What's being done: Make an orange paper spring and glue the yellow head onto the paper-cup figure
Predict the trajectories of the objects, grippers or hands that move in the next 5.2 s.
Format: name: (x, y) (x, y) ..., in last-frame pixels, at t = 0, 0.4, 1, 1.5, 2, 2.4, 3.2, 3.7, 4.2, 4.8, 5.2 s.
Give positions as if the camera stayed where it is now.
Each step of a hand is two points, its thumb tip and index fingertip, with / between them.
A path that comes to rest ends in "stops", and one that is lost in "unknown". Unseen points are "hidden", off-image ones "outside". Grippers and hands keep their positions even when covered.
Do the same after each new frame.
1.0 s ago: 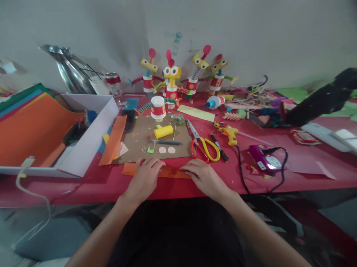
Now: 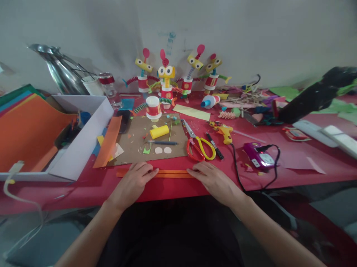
folded orange paper strip: (163, 174) (163, 174) (164, 174) (164, 174) (161, 174) (160, 175) (162, 174) (163, 174) (160, 177) (154, 179) (160, 180)
left hand: (147, 175)/(160, 170) (149, 178)/(160, 171) (147, 177)/(159, 171) (148, 177)/(158, 171) (147, 178)/(156, 170) (131, 179)/(142, 171) (142, 186)/(149, 171) (164, 189)/(162, 168) (164, 192)/(160, 171) (155, 193)/(158, 177) (155, 182)/(160, 180)
right hand: (199, 176)/(186, 172) (205, 177)/(192, 171) (218, 177)/(202, 173) (220, 172)/(210, 159) (166, 186)/(163, 170) (167, 186)/(162, 170) (167, 186)/(162, 171) (186, 192)/(185, 171) (214, 186)/(211, 179) (206, 178)/(203, 178) (188, 179)/(184, 179)

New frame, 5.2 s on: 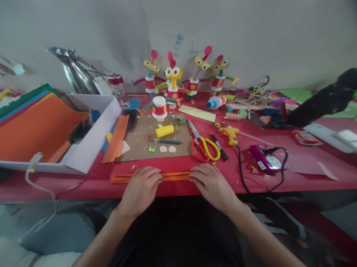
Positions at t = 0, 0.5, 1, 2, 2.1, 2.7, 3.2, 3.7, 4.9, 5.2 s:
folded orange paper strip: (164, 177) (166, 176) (166, 173) outside (296, 62) (130, 127) (138, 124) (143, 128) (145, 124) (143, 128)
left hand: (160, 179)/(164, 177) (161, 181)/(167, 176) (162, 172)/(163, 173) (149, 155)/(147, 147) (160, 158)/(162, 150) (156, 127)/(155, 128) (135, 119)/(136, 120) (145, 124)/(146, 122) (151, 128)/(153, 123) (151, 127)/(151, 129)
right hand: (192, 177)/(188, 177) (193, 179)/(188, 177) (190, 170)/(189, 171) (296, 157)/(281, 152) (250, 155)/(242, 154) (163, 132)/(161, 135) (171, 133)/(166, 135) (172, 135)/(169, 135) (163, 135)/(162, 140) (160, 137)/(158, 140)

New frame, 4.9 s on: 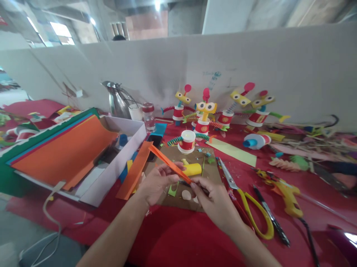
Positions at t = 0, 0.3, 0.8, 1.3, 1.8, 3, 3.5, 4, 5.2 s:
folded orange paper strip: (172, 165) (168, 168) (168, 169) (171, 172) (173, 172) (181, 167) stops
left hand: (179, 176)/(180, 165) (179, 171)/(177, 170) (160, 156)/(159, 152) (161, 167)/(159, 167) (159, 161)/(159, 158) (37, 159)/(43, 157) unknown
right hand: (192, 183)/(188, 188) (188, 185)/(184, 188) (191, 185)/(189, 192) (198, 183)/(195, 188) (197, 186)/(193, 184) (201, 181)/(198, 177) (200, 181)/(197, 178) (196, 184)/(195, 180) (198, 181)/(195, 187)

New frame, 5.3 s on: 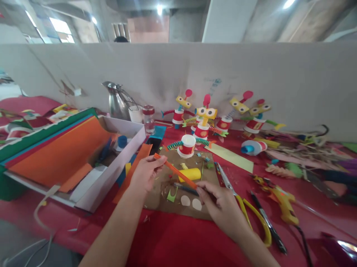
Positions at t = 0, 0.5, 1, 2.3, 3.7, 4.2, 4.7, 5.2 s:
folded orange paper strip: (178, 173) (179, 173) (182, 172) (187, 169) (158, 158) (160, 160) (161, 160) (168, 183)
blue-gray utility knife: (188, 190) (188, 190) (188, 190) (188, 190) (189, 190) (172, 186) (160, 179) (160, 179)
small green paper cutout: (171, 197) (171, 197) (171, 197) (171, 197) (171, 197) (171, 197) (166, 193) (162, 194)
left hand: (168, 158)/(165, 159) (167, 157)/(163, 157) (182, 167)/(179, 168) unknown
right hand: (199, 188)/(195, 193) (199, 187)/(194, 192) (201, 187)/(197, 192) (203, 185)/(198, 188) (202, 193)/(198, 194) (178, 200)/(175, 199) (157, 215)/(163, 193) (192, 238)/(192, 222)

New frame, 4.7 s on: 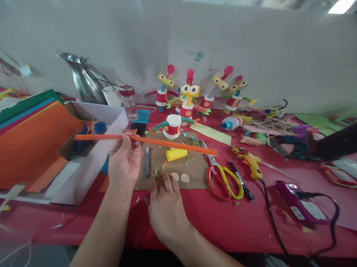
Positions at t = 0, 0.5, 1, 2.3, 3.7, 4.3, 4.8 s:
folded orange paper strip: (146, 140) (155, 162) (156, 175) (178, 206) (154, 210) stops
yellow hot glue gun: (251, 162) (251, 162) (251, 162) (251, 162) (254, 160) (249, 243) (223, 229)
left hand: (129, 133)/(129, 136) (150, 156)/(148, 157) (164, 177)/(161, 184) (170, 206)/(175, 205) (174, 205)/(179, 203) stops
right hand: (149, 194)/(153, 174) (182, 205)/(181, 192) (178, 195)/(174, 207) (190, 205)/(188, 209) (250, 165)/(254, 166) (238, 252)/(236, 262) (216, 241)/(219, 252)

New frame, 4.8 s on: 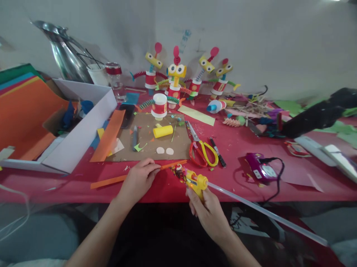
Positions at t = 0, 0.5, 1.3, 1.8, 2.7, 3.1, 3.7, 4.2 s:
folded orange paper strip: (139, 174) (139, 175) (139, 174) (141, 172) (170, 130) (165, 129) stops
yellow hot glue gun: (194, 181) (196, 178) (196, 177) (233, 134) (229, 135) stops
left hand: (158, 168)/(162, 168) (158, 168)/(162, 168) (158, 169)/(162, 167) (156, 170)/(159, 169) (166, 131)/(169, 135) (162, 129)/(163, 134) (163, 132)/(167, 136) (162, 132)/(164, 136)
right hand: (188, 190)/(190, 199) (191, 185)/(193, 194) (190, 184)/(192, 192) (226, 139)/(226, 145) (175, 128)/(173, 131) (181, 124)/(180, 127) (171, 134)/(173, 131) (178, 126)/(177, 129)

